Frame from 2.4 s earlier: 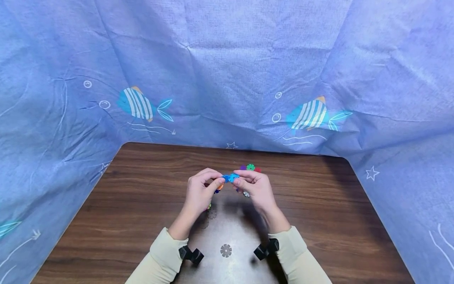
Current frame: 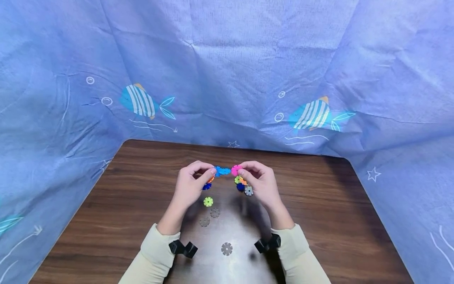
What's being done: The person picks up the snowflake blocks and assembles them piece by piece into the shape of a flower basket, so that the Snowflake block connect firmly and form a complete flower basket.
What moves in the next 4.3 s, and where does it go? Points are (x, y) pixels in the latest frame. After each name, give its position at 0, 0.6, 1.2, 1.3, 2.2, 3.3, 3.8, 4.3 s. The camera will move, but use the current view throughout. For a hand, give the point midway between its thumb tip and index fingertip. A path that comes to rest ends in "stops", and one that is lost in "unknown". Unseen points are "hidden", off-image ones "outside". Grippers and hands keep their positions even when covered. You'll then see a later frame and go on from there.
pink snowflake block: (236, 170) (235, 172) (231, 174) (231, 171) (219, 162) (225, 168) stops
lime yellow snowflake block: (208, 202) (208, 202) (208, 202) (208, 202) (208, 205) (235, 174) (236, 174) (237, 170)
right hand: (238, 170) (236, 172) (234, 173) (232, 172) (208, 209) (237, 172) (240, 170) (240, 169)

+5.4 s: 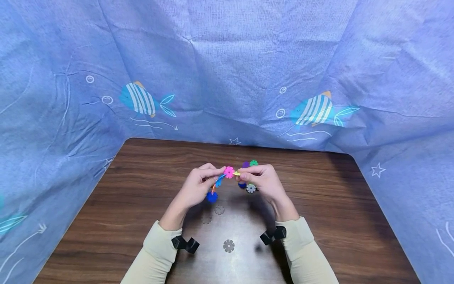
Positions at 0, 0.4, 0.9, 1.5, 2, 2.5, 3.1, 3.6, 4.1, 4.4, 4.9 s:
blue and orange snowflake block chain: (218, 184) (218, 182) (217, 189) (216, 188) (213, 186) (216, 188) (215, 187) (203, 180) (203, 180) (207, 179) (210, 180)
pink snowflake block: (229, 172) (229, 168) (226, 173) (225, 175) (221, 172) (226, 174) (225, 173) (211, 166) (212, 167) (214, 168) (217, 168)
lime yellow snowflake block: (237, 174) (237, 169) (236, 172) (235, 173) (238, 170) (234, 172) (233, 173) (220, 165) (220, 167) (223, 168) (225, 168)
brown snowflake block: (219, 211) (219, 211) (219, 211) (219, 211) (219, 211) (219, 211) (219, 211) (219, 211) (218, 209) (227, 178) (235, 168)
left hand: (222, 172) (222, 169) (223, 176) (221, 177) (217, 175) (221, 177) (221, 175) (209, 166) (209, 168) (211, 168) (214, 168)
right hand: (239, 174) (239, 171) (236, 174) (234, 176) (237, 172) (233, 174) (232, 175) (220, 200) (218, 210) (227, 181) (239, 167)

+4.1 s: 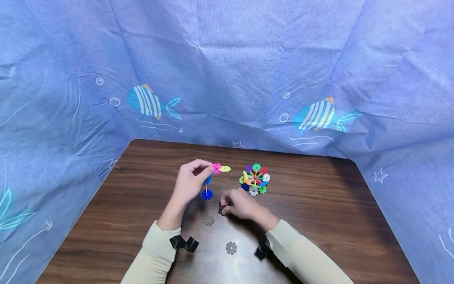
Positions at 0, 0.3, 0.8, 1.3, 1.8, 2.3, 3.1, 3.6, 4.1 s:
blue and orange snowflake block chain: (208, 181) (212, 180) (214, 181) (214, 180) (215, 182) (217, 185) (198, 174) (201, 180) (211, 187)
pink snowflake block: (216, 168) (219, 169) (221, 170) (221, 170) (223, 171) (224, 172) (202, 161) (201, 165) (212, 170)
lime yellow snowflake block: (225, 169) (227, 170) (229, 170) (229, 169) (231, 171) (232, 172) (208, 157) (206, 159) (219, 165)
brown snowflake block: (221, 210) (232, 179) (240, 169) (239, 170) (239, 170) (240, 171) (212, 152) (209, 153) (224, 161)
brown snowflake block: (209, 221) (209, 221) (209, 221) (209, 221) (209, 221) (209, 221) (209, 221) (212, 218) (236, 174)
left hand: (214, 169) (216, 169) (218, 170) (218, 170) (221, 171) (222, 173) (198, 162) (202, 158) (214, 163)
right hand: (221, 211) (231, 182) (243, 169) (242, 170) (241, 171) (241, 171) (207, 218) (211, 220) (236, 175)

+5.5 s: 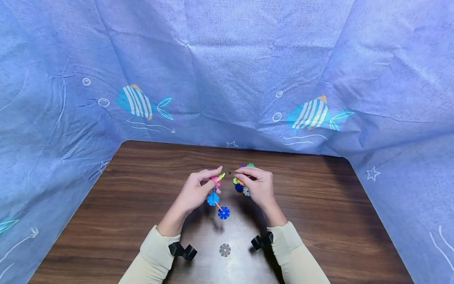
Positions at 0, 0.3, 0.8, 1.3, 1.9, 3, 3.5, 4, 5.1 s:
blue and orange snowflake block chain: (214, 199) (215, 199) (215, 200) (209, 200) (210, 203) (205, 195) (208, 197) (211, 198) (218, 201)
pink snowflake block: (216, 181) (217, 182) (218, 184) (208, 182) (207, 184) (202, 182) (206, 183) hidden (217, 189)
brown snowflake block: (227, 172) (227, 171) (226, 174) (223, 175) (222, 177) (207, 165) (210, 168) (219, 170) (226, 176)
brown snowflake block: (233, 173) (234, 172) (234, 173) (231, 175) (229, 177) (211, 163) (214, 165) (224, 170) (231, 174)
brown snowflake block: (225, 250) (225, 250) (225, 250) (225, 250) (225, 250) (225, 250) (226, 244) (239, 171) (237, 173)
left hand: (219, 175) (220, 175) (221, 176) (221, 176) (222, 178) (205, 165) (208, 167) (216, 171) (223, 175)
right hand: (236, 174) (237, 174) (235, 175) (233, 178) (229, 179) (225, 242) (229, 244) (241, 172) (240, 173)

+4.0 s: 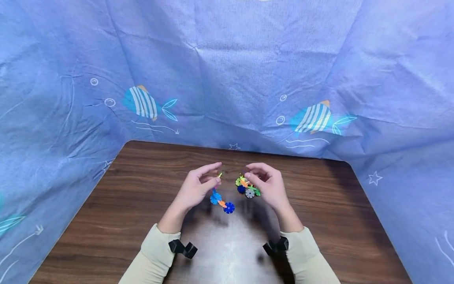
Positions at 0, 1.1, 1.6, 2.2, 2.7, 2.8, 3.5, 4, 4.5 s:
blue and orange snowflake block chain: (216, 199) (222, 202) (224, 177) (244, 156) (244, 164) stops
pink snowflake block: hidden (221, 190) (230, 167) (256, 150) (258, 160) stops
lime yellow snowflake block: (220, 175) (226, 179) (239, 165) (263, 153) (263, 164) stops
brown snowflake block: (223, 171) (230, 177) (248, 165) (271, 156) (269, 167) stops
brown snowflake block: (229, 171) (235, 176) (255, 167) (272, 162) (270, 171) stops
brown snowflake block: (243, 172) (241, 174) (260, 170) (273, 168) (269, 175) stops
left hand: (220, 172) (227, 176) (231, 175) (239, 168) (238, 170) (238, 171) (239, 169) (238, 171) (238, 174)
right hand: (246, 173) (244, 174) (261, 169) (273, 169) (271, 178) stops

